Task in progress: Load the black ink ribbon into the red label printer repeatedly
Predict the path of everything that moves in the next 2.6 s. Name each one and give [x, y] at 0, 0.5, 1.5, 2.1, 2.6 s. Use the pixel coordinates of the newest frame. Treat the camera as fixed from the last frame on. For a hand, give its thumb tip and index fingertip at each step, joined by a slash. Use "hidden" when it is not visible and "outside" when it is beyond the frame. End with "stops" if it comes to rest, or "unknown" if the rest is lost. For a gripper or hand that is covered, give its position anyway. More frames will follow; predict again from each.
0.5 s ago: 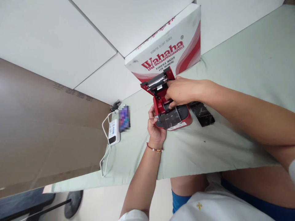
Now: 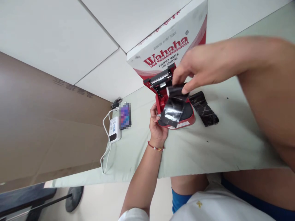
black ink ribbon roll with long tail: [176, 103] [221, 97] [224, 110] stops
black ink ribbon roll with short tail: [204, 109] [204, 109] [171, 112] [172, 111] [171, 109]
right hand: [182, 88]/[174, 84] [199, 75]/[219, 67] [175, 103]/[171, 101] [177, 103]/[178, 102] [159, 82]/[153, 74]

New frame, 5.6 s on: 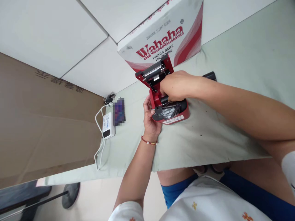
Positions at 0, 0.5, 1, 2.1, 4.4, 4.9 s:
black ink ribbon roll with long tail: [210, 77] [210, 77] [216, 93] hidden hidden [168, 99]
black ink ribbon roll with short tail: [169, 106] [192, 81] [200, 108] stops
right hand: [172, 98]/[168, 95] [196, 71]/[191, 65] [205, 72]/[210, 75] unknown

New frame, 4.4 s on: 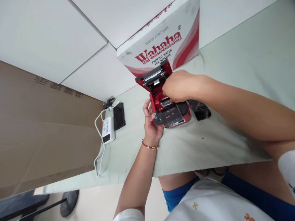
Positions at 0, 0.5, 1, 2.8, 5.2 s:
black ink ribbon roll with long tail: hidden [168, 102] [213, 98] stops
black ink ribbon roll with short tail: [200, 110] [200, 110] [200, 110] [171, 112] hidden
left hand: [155, 113]/[149, 101] [155, 113]/[149, 101] [154, 113]/[149, 101] [172, 126]/[172, 121] [154, 113]/[149, 100]

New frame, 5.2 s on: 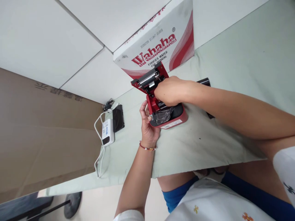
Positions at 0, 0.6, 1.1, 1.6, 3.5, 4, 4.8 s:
black ink ribbon roll with long tail: [206, 97] [206, 97] [210, 99] [189, 101] [164, 118] [164, 118] [166, 114]
black ink ribbon roll with short tail: hidden [186, 84] [190, 100] stops
left hand: [151, 115]/[146, 102] [151, 115]/[146, 102] [151, 115]/[146, 103] [150, 115]/[146, 103] [144, 118]/[138, 108] [149, 115]/[132, 102] [150, 114]/[145, 102]

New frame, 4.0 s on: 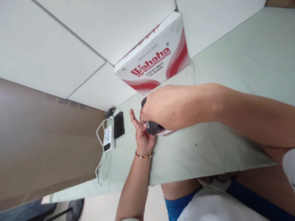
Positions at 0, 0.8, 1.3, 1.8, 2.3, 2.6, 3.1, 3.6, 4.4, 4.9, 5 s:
black and red label printer lid: [145, 102] [145, 102] [145, 102] [145, 102] [145, 102] [145, 102] [145, 102] [144, 92] [150, 103] [144, 90] [144, 90]
black ink ribbon roll with long tail: [158, 129] [162, 121] [162, 120] [198, 97] [199, 112] stops
black ink ribbon roll with short tail: [180, 110] [180, 110] [180, 110] [180, 110] [182, 105] [171, 109] [155, 115] [161, 119] [156, 122] [157, 117] [159, 125]
left hand: [146, 122]/[131, 110] [147, 122]/[143, 110] [148, 122]/[143, 110] [148, 122]/[144, 110] [148, 122]/[143, 110] [146, 123]/[144, 111] [155, 136]/[143, 118] [160, 135]/[164, 129] [141, 130]/[137, 117] [148, 124]/[134, 110] [148, 123]/[134, 110]

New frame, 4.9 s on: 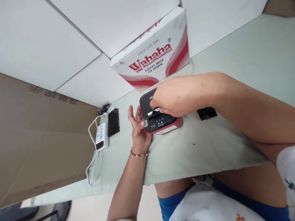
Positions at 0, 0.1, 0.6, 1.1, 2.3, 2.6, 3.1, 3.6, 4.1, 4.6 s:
black and red label printer lid: [149, 101] [149, 101] [149, 101] [149, 101] [149, 101] [149, 101] [149, 101] [149, 101] [140, 88] [142, 90]
black ink ribbon roll with long tail: [207, 113] [207, 113] [207, 113] [207, 113] [202, 102] [203, 104] [159, 122] [158, 116] [163, 119] [163, 119]
black ink ribbon roll with short tail: [155, 115] [157, 123] [156, 122] [159, 113] [185, 109] stops
left hand: [145, 122]/[130, 107] [145, 121]/[131, 107] [146, 120]/[137, 107] [147, 120]/[142, 108] [145, 120]/[141, 108] [146, 120]/[141, 108] [146, 119]/[141, 109] [143, 119]/[141, 108] [158, 138]/[154, 123] [160, 138]/[158, 128]
right hand: [166, 109]/[168, 111] [172, 117]/[170, 121] [161, 108]/[160, 112] [164, 105]/[161, 104] [184, 86]/[192, 84] [195, 92]/[190, 89] [155, 105]/[154, 104] [158, 108]/[155, 107] [151, 101]/[151, 106] [150, 90]/[148, 87]

